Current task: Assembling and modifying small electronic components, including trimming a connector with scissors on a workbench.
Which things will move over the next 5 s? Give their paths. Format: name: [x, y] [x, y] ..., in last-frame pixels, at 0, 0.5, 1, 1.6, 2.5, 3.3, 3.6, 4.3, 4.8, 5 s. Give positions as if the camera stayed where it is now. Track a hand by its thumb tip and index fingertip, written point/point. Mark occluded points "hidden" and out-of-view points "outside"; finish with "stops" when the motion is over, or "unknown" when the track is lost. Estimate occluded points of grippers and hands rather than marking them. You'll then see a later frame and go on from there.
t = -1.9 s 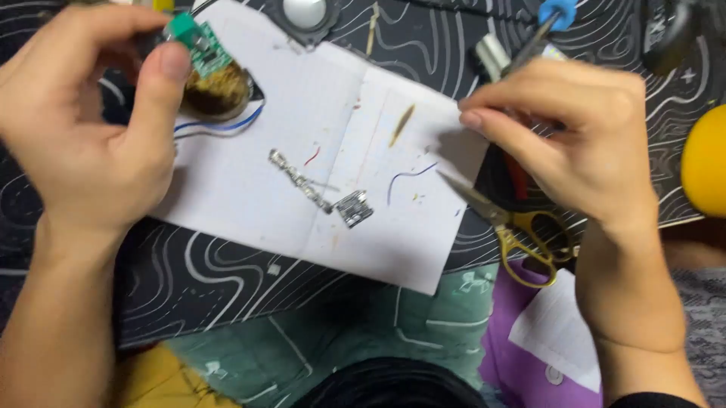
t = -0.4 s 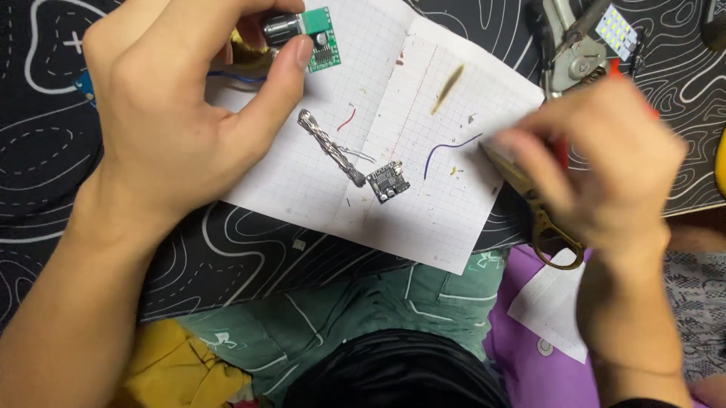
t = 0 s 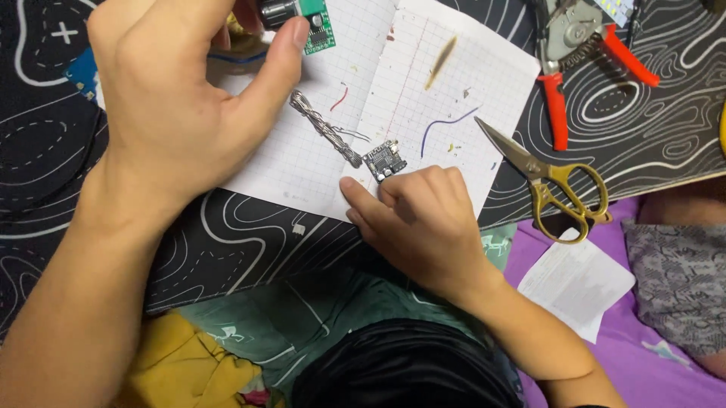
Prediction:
green circuit board with black knob: [304, 23] [321, 34] [323, 39] [342, 84] [342, 94] [334, 82] stops
short thin purple wire: [440, 121] [440, 121] [440, 121] [440, 121] [440, 121] [440, 121] [440, 121] [440, 121] [453, 118] [440, 101]
gold-handled scissors: [541, 173] [541, 173] [541, 173] [541, 173] [541, 173] [541, 173] [541, 173] [541, 173] [520, 154] [536, 162]
left hand: [295, 19]/[248, 40] [312, 26]/[266, 42] [311, 34]/[304, 23] [335, 76]/[334, 60] [327, 82]/[323, 76] outside outside outside [409, 113]/[394, 126] [396, 75]/[382, 86]
right hand: [360, 201]/[347, 187] [421, 237]/[425, 225] [441, 244]/[440, 236] [467, 99]/[466, 92] [516, 81]/[522, 65] outside outside [598, 17]/[591, 12] [517, 200]/[518, 196] [534, 199]/[537, 201]

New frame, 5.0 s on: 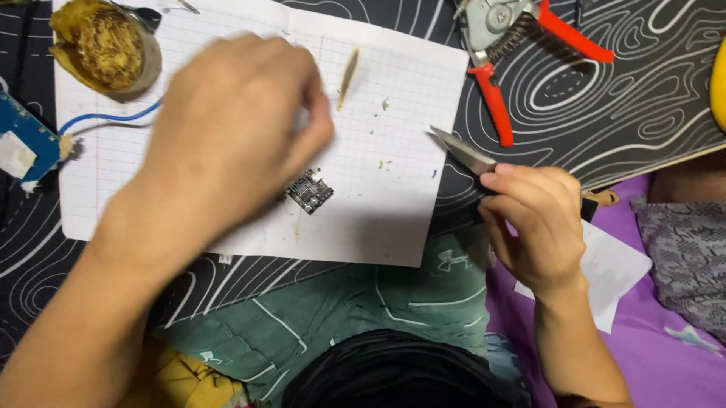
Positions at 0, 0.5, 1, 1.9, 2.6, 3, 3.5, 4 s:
short thin purple wire: [354, 115] [310, 72] [299, 76] stops
gold-handled scissors: [479, 164] [505, 130] [531, 138] stops
left hand: [308, 92]/[297, 106] [268, 72]/[247, 88] [378, 313]/[374, 287] [364, 300]/[354, 295] [274, 288]/[251, 284] [231, 269]/[218, 274] [277, 165]/[260, 170] [243, 38]/[220, 65]
right hand: [487, 201]/[490, 204] [530, 167]/[532, 164] [484, 279]/[486, 267] [392, 289]/[393, 273] [401, 240]/[404, 235] [432, 208]/[438, 202] unknown

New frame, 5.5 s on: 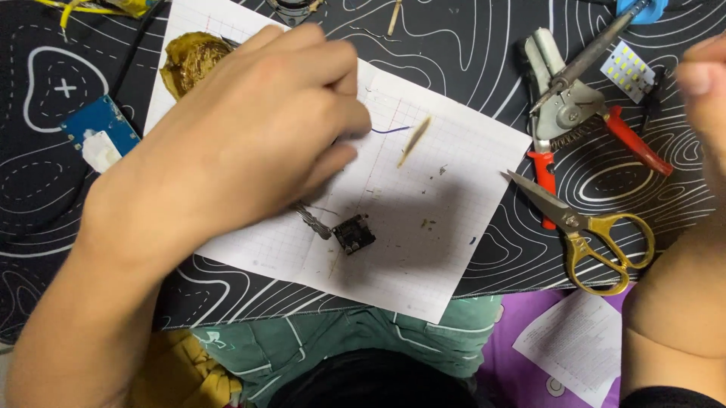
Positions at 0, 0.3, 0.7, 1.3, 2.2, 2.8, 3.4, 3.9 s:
left hand: [349, 145]/[319, 145] [348, 179]/[337, 160] [373, 182]/[354, 186] [392, 162]/[377, 175] [405, 142]/[397, 179] [426, 137]/[416, 146] [421, 120]/[403, 152] [398, 109]/[383, 116]
right hand: [688, 73]/[672, 81] [621, 147]/[615, 132] [617, 158]/[608, 156] [511, 205]/[487, 187] [531, 185]/[533, 218] [502, 198]/[497, 207] [517, 200]/[516, 211] [507, 203]/[512, 214]

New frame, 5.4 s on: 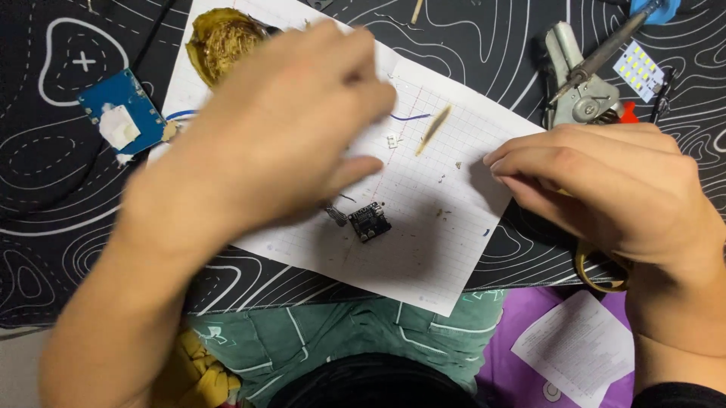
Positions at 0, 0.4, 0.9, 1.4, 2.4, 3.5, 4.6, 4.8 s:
small white plastic connector: [392, 141] [424, 156] [483, 186] [513, 176] [510, 162] [506, 167] [512, 166] [514, 163]
left hand: [372, 173]/[356, 119] [381, 143]/[384, 139] [481, 199]/[488, 163] [504, 196]/[505, 163] [504, 156]/[523, 149] [508, 143]/[495, 172] [511, 164]/[518, 154] [513, 170]/[518, 151]
right hand: [501, 180]/[501, 173] [510, 176]/[516, 165] [541, 158]/[546, 149] [540, 175]/[560, 145] [536, 169]/[570, 152] [530, 184]/[609, 205] [531, 173]/[579, 160] [567, 166]/[568, 142]

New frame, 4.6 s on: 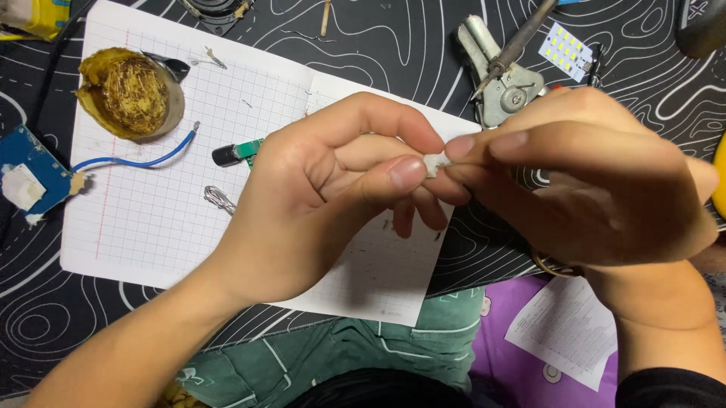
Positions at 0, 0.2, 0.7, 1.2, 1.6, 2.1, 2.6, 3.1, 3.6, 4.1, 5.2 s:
small white plastic connector: [434, 164] [426, 164] [439, 179] [448, 182] [424, 144] [345, 113] [363, 125] [381, 136] [400, 148] [377, 119] [356, 49]
left hand: [419, 166]/[431, 153] [421, 172]/[428, 150] [429, 185]/[431, 167] [440, 194]/[443, 169] [424, 158]/[416, 132] [339, 118]/[344, 108] [388, 176]/[380, 175] [378, 150]/[389, 171] [411, 175]/[397, 180] [399, 149]/[390, 169] [302, 81]/[323, 19]
right hand: [461, 168]/[501, 149] [486, 158]/[479, 134] [545, 145]/[549, 144] [486, 158]/[488, 153] [499, 144]/[502, 131] [480, 223]/[489, 194] [562, 240]/[581, 209] [553, 254]/[560, 262] [469, 171]/[481, 164] [420, 144]/[441, 126] [415, 11]/[435, 12]

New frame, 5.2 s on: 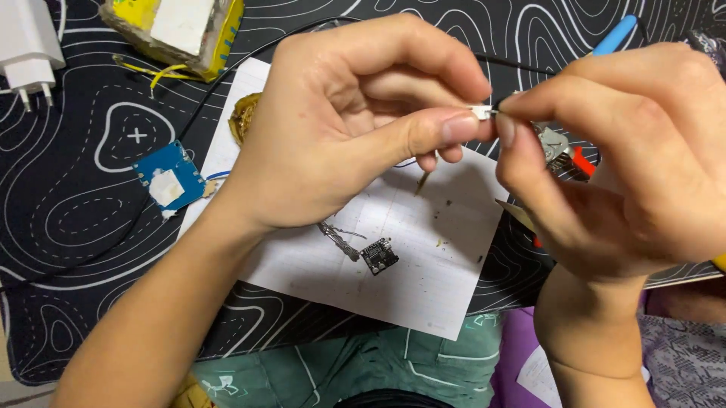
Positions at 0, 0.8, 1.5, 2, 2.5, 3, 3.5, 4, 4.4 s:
small white plastic connector: [481, 112] [474, 109] [478, 96] [489, 103] [485, 102] [483, 85] [487, 98] [487, 96] [490, 103]
left hand: [475, 128]/[477, 97] [473, 115]/[466, 112] [478, 107]/[474, 98] [487, 117]/[481, 109] [483, 112]/[481, 109] [478, 95]/[476, 90] [482, 108]/[479, 105] [486, 108]/[482, 106] [488, 114]/[485, 110]
right hand: [509, 92]/[523, 95] [495, 89]/[507, 110] [517, 88]/[520, 91] [529, 89]/[531, 97] [523, 94]/[520, 97] [522, 82]/[507, 77] [519, 95]/[496, 92] [528, 84]/[519, 85] [521, 93]/[526, 103]

